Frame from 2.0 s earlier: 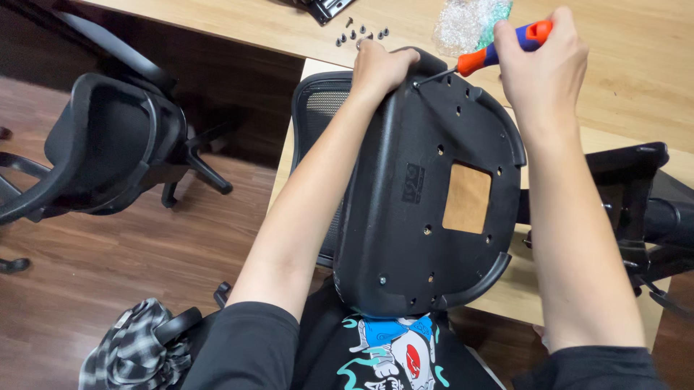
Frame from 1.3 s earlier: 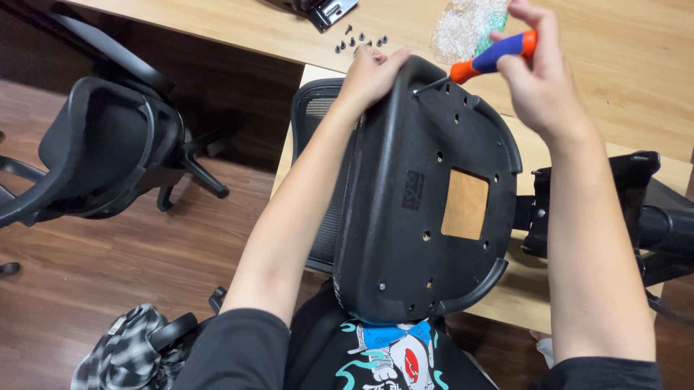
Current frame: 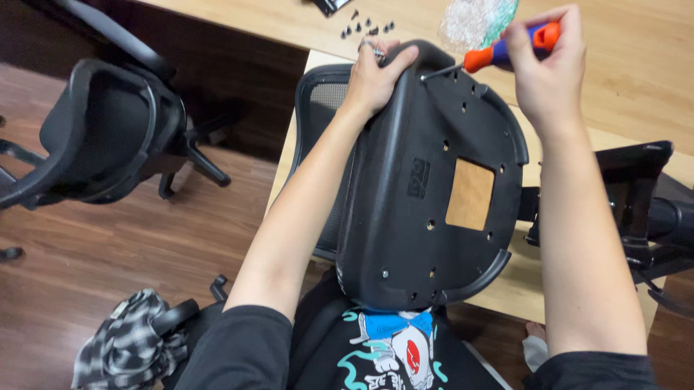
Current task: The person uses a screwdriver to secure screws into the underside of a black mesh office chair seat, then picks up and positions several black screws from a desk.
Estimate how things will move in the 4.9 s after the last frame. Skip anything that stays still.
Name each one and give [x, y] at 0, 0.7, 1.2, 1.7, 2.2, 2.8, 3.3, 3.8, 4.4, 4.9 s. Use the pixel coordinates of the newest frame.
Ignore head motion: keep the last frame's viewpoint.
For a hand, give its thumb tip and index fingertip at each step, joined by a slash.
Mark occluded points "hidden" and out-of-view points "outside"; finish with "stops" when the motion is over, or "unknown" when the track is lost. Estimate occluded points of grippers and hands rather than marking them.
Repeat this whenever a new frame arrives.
orange and blue screwdriver: [494, 54] [495, 55] [503, 54] [503, 60] [496, 57] [496, 55] [488, 44] [495, 34] [500, 37] [490, 33]
left hand: [412, 52]/[384, 54] [387, 212]/[361, 198] [418, 65]/[382, 57] [419, 65]/[380, 54] [415, 71]/[377, 62] [418, 69]/[389, 49] [414, 77]/[432, 64] [426, 70]/[437, 58] [427, 77]/[435, 54] [423, 78]/[427, 59]
right hand: [513, 32]/[533, 31] [516, 26]/[537, 21] [529, 26]/[548, 27] [521, 39]/[543, 37] [518, 45]/[535, 22] [522, 35]/[535, 19] [517, 50]/outside [514, 24]/outside [528, 21]/outside [523, 2]/outside

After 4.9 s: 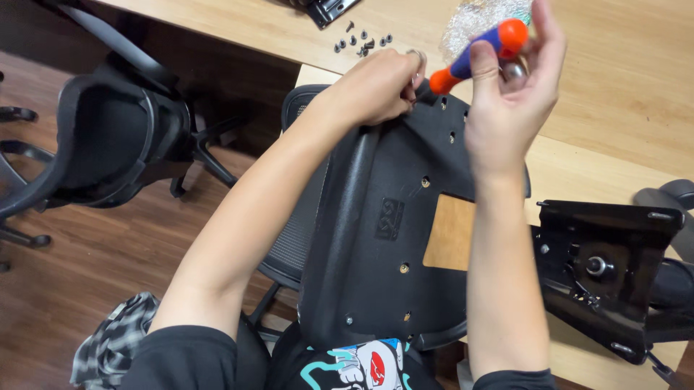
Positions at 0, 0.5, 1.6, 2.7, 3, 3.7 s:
orange and blue screwdriver: [458, 71] [457, 78] [467, 85] [466, 85] [467, 85] [475, 75]
left hand: [403, 105]/[406, 87] [398, 93]/[402, 69] [409, 103]/[382, 59] [402, 98]/[386, 57] [400, 95]/[380, 45] [401, 85]/[383, 45]
right hand: [490, 41]/[539, 12] [487, 50]/[520, 20] [479, 57]/[515, 50] [508, 53]/[485, 61] [515, 49]/[516, 32] [524, 63]/[529, 55]

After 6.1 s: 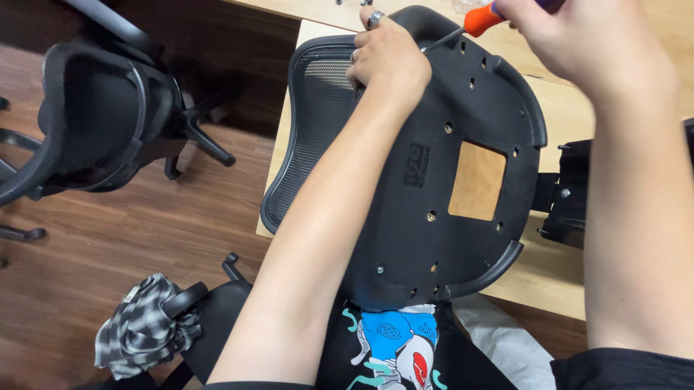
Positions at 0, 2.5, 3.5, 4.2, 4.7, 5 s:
orange and blue screwdriver: [491, 14] [504, 22] [491, 8] [481, 12] [495, 4] outside
left hand: [408, 52]/[365, 19] [415, 63]/[367, 23] [414, 33]/[361, 26] [409, 35]/[363, 33] [410, 32]/[362, 29] [409, 38]/[360, 31]
right hand: [513, 2]/[526, 9] outside outside [465, 13]/[495, 16] outside outside

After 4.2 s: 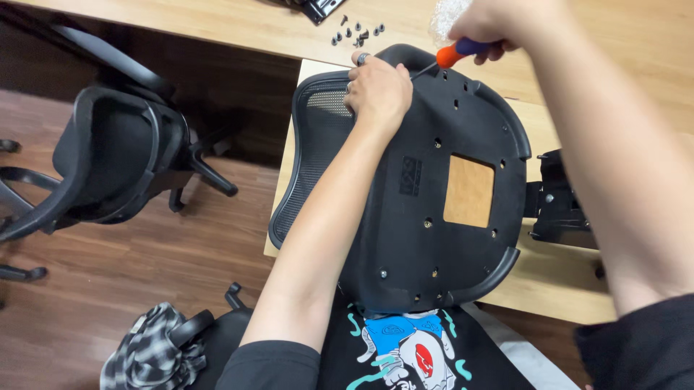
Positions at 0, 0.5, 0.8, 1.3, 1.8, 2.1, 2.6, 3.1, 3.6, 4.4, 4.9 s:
orange and blue screwdriver: [462, 49] [473, 43] [458, 37] [466, 41] [470, 46] [470, 44] [469, 65] [470, 57] [469, 50] [468, 52] [483, 132]
left hand: [400, 69]/[359, 67] [401, 66]/[359, 64] [400, 71]/[357, 66] [403, 70]/[360, 67] [402, 71]/[358, 66] [402, 69]/[360, 68] [400, 71]/[358, 68] [403, 71]/[361, 68] [403, 71]/[360, 67] [400, 72]/[370, 67] [393, 73]/[372, 79]
right hand: [448, 50]/[475, 51] [471, 17]/[495, 10] [460, 35]/[476, 16] [467, 30]/[493, 6] [476, 32]/[501, 20] [465, 21]/[486, 17] [481, 32]/[513, 55] [478, 60]/[486, 25] [479, 17]/[499, 30] [476, 43]/[499, 22] [447, 88]/[450, 87]

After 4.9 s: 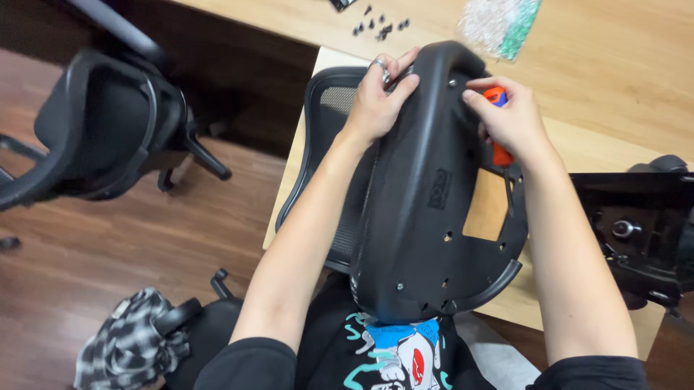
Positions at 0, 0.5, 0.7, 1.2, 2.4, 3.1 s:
orange and blue screwdriver: [501, 141] [534, 143] [562, 152] [571, 166] [519, 83] [524, 73]
black chair seat: [438, 186] [468, 178] [485, 191] [492, 206] [437, 199] [440, 196]
left hand: [416, 75]/[394, 80] [467, 63]/[452, 65] [490, 72]/[475, 72] [498, 87]/[487, 85] [422, 104]/[371, 86] [426, 102]/[373, 82]
right hand: [469, 95]/[471, 93] [499, 97]/[509, 77] [522, 109]/[535, 90] [533, 128]/[538, 119] [553, 68]/[578, 55] [558, 59]/[582, 44]

